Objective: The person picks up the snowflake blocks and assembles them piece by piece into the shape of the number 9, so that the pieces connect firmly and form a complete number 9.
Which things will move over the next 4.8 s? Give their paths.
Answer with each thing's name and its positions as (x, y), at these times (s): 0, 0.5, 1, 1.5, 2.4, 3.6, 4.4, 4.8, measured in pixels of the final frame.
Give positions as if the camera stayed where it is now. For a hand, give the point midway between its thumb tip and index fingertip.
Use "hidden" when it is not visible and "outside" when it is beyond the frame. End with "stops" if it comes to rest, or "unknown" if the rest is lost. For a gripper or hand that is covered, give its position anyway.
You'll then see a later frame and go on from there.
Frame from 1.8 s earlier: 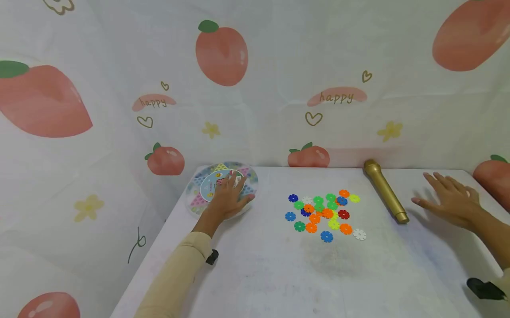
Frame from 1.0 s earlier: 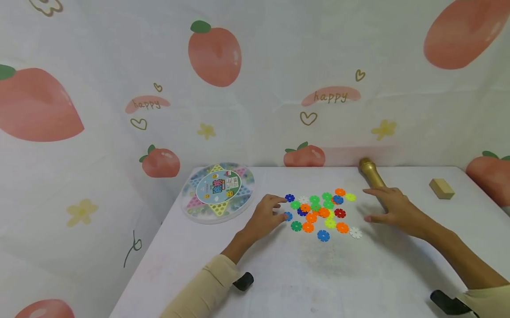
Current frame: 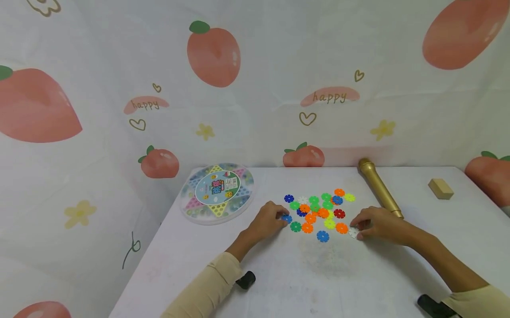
blue snowflake block: (287, 219) (287, 220) (289, 215) (296, 214) (304, 212) (306, 213) (308, 215) (311, 216)
white snowflake block: (354, 232) (356, 233) (346, 223) (332, 213) (317, 209) stops
left hand: (287, 221) (286, 220) (287, 215) (292, 212) (305, 211) (304, 210) (306, 212) (310, 214)
right hand: (352, 236) (354, 236) (344, 227) (331, 216) (316, 210) (313, 214) stops

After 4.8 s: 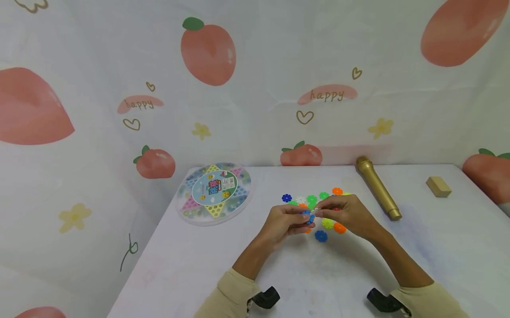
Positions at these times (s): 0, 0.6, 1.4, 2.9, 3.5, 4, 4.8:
blue snowflake block: (309, 216) hidden hidden (297, 222) (298, 224) (300, 226) (302, 229)
white snowflake block: (314, 213) (312, 216) (303, 212) (302, 213) (306, 214) (308, 216) (309, 220)
orange snowflake block: (339, 228) (339, 228) (339, 228) (339, 228) (338, 224) (328, 215) (319, 214)
right hand: (315, 215) (311, 220) (321, 217) (337, 231) (338, 226) (327, 218) (321, 216)

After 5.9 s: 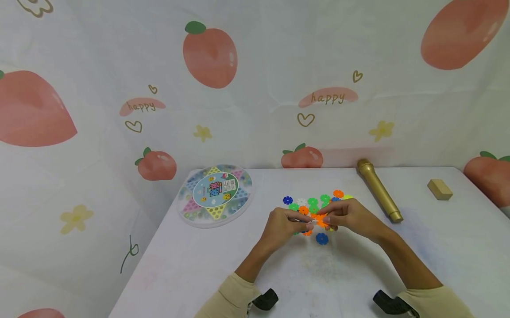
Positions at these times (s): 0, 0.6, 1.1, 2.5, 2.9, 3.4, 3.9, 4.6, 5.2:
orange snowflake block: (318, 218) (318, 221) (318, 220) (314, 220) (309, 219) stops
left hand: (313, 226) (315, 228) (315, 228) (311, 219) (306, 217) stops
right hand: (320, 220) (319, 221) (319, 220) (315, 221) (321, 219) (325, 224) (325, 230) (328, 235) (321, 222)

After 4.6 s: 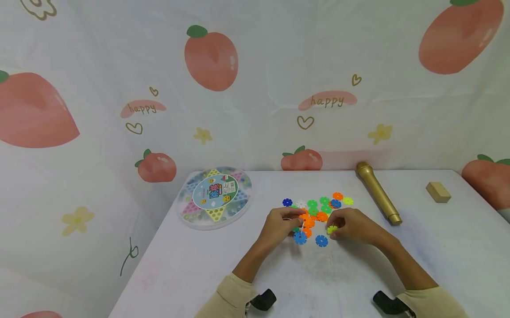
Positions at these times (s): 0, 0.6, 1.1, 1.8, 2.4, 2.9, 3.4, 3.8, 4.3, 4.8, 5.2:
blue snowflake block: (300, 238) (302, 238) (303, 238) (301, 238) (300, 240) (302, 242) (301, 237) (306, 242) (304, 247) (301, 246) (293, 241)
yellow snowflake block: (331, 230) (324, 220) (321, 218) (320, 218) (317, 220) (317, 221) (316, 218) (317, 218) (315, 220) (310, 222) (305, 217)
left hand: (304, 217) (306, 218) (307, 218) (307, 219) (307, 220) (309, 221) (306, 219) (308, 220) (313, 222) (310, 222) (304, 218)
right hand: (328, 237) (321, 223) (320, 220) (321, 221) (318, 224) (318, 225) (317, 221) (318, 220) (316, 224) (315, 225) (316, 231)

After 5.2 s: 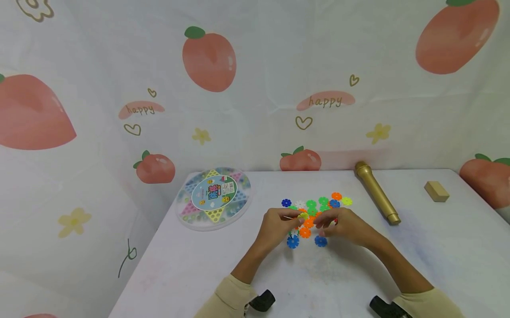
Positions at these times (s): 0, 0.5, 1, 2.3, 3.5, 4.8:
blue snowflake block: (292, 241) (295, 241) (297, 245) (296, 248) (295, 251) (307, 254)
white snowflake block: (294, 232) (295, 232) (297, 235) (297, 239) (297, 242) (305, 244)
yellow snowflake block: (304, 217) (303, 216) (305, 219) (308, 224) stops
blue snowflake block: (320, 241) (320, 241) (320, 241) (319, 222) (318, 227) (313, 221)
left hand: (303, 218) (302, 217) (304, 221) (307, 227) (309, 232) (311, 224)
right hand: (315, 231) (316, 241) (318, 246) (318, 221) (316, 225) (316, 219)

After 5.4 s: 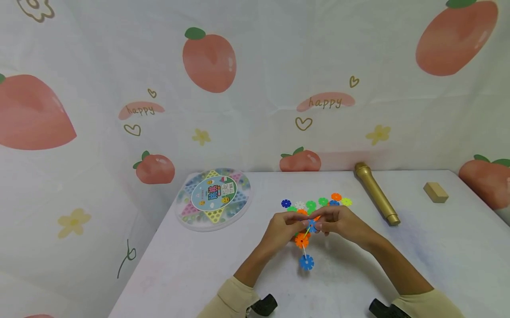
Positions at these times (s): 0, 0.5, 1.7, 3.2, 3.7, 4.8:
red snowflake block: hidden hidden (336, 218) (324, 216) (315, 219) (313, 221)
right hand: (312, 224) (311, 226) (333, 214) (324, 219) (317, 221) (315, 223)

